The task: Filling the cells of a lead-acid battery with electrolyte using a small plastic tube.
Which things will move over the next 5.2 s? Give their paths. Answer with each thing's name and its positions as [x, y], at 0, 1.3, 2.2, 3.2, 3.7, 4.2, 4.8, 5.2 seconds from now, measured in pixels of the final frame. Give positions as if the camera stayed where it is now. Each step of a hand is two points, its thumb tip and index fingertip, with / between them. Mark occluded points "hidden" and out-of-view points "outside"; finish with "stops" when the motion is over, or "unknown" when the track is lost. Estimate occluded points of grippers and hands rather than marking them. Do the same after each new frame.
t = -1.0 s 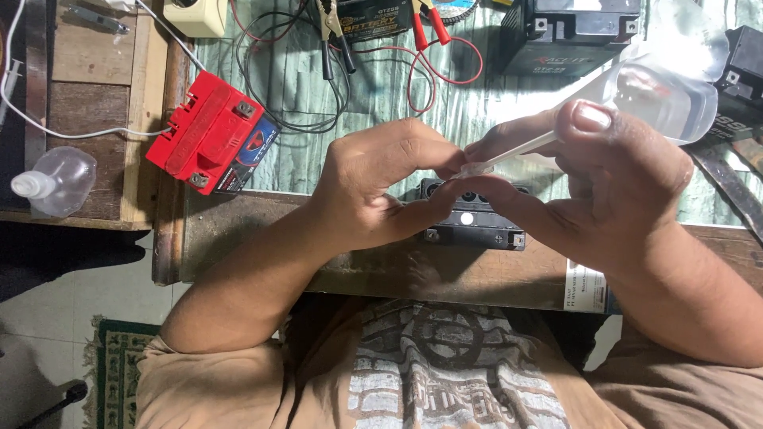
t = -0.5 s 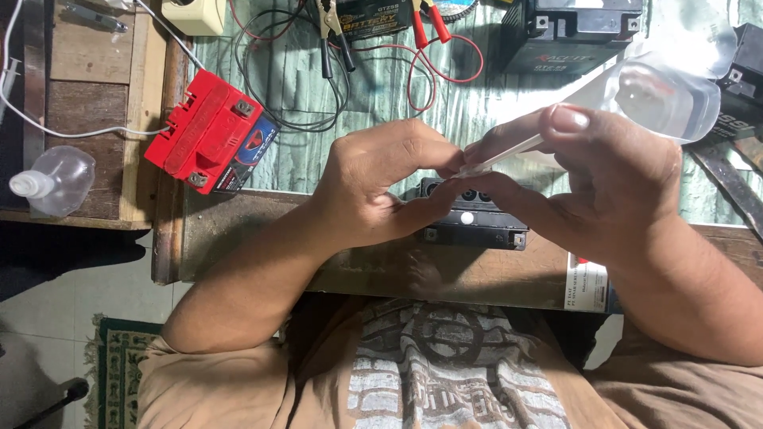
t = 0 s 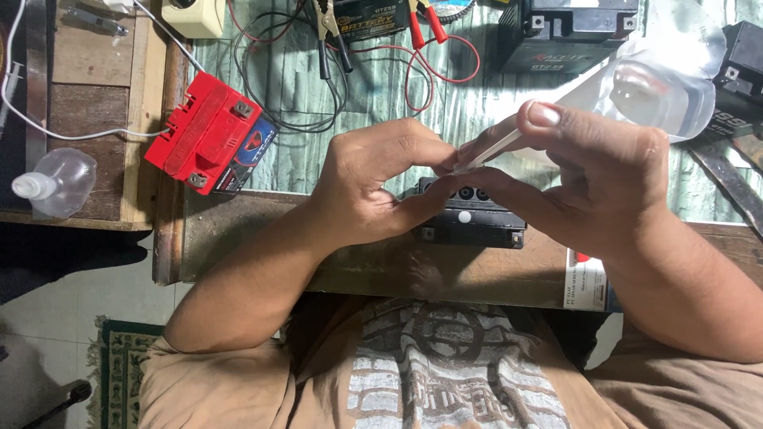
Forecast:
thin clear plastic syringe with white plunger: [470, 164] [460, 165] [456, 165] [695, 138] outside [747, 34] [741, 42] [734, 46]
left hand: [461, 185]/[462, 162] [459, 183]/[457, 162] [455, 182]/[459, 164] [712, 145]/outside [747, 61]/outside [736, 73]/outside [727, 72]/[762, 33] [716, 78]/[748, 39]
right hand: [471, 197]/[529, 103] [472, 182]/[484, 138] [466, 180]/[464, 158] [700, 133]/[747, 97] [744, 26]/outside outside outside outside

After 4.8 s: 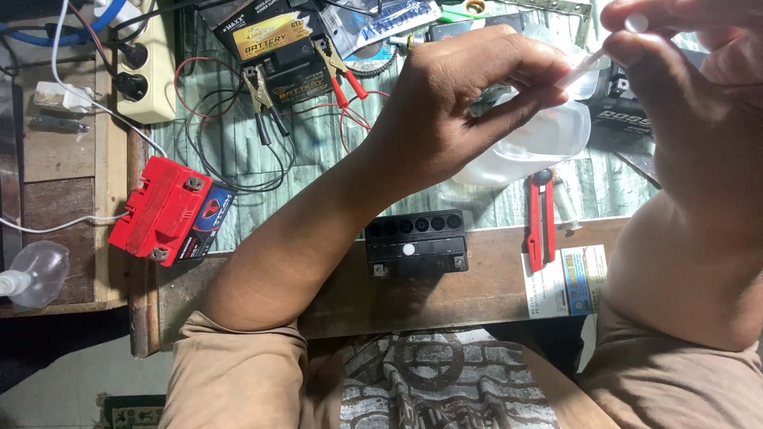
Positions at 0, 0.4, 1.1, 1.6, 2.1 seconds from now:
thin clear plastic syringe with white plunger: [577, 72] [577, 74] [579, 77] [583, 80] [583, 87]
left hand: [562, 101]/[570, 72] [558, 105]/[565, 76] [556, 108]/[563, 83] [557, 111]/[563, 93] [559, 116]/[562, 95]
right hand: [619, 27]/[642, 17] [633, 26]/[633, 12] [663, 18]/outside [698, 12]/[686, 33] [714, 31]/[716, 37]

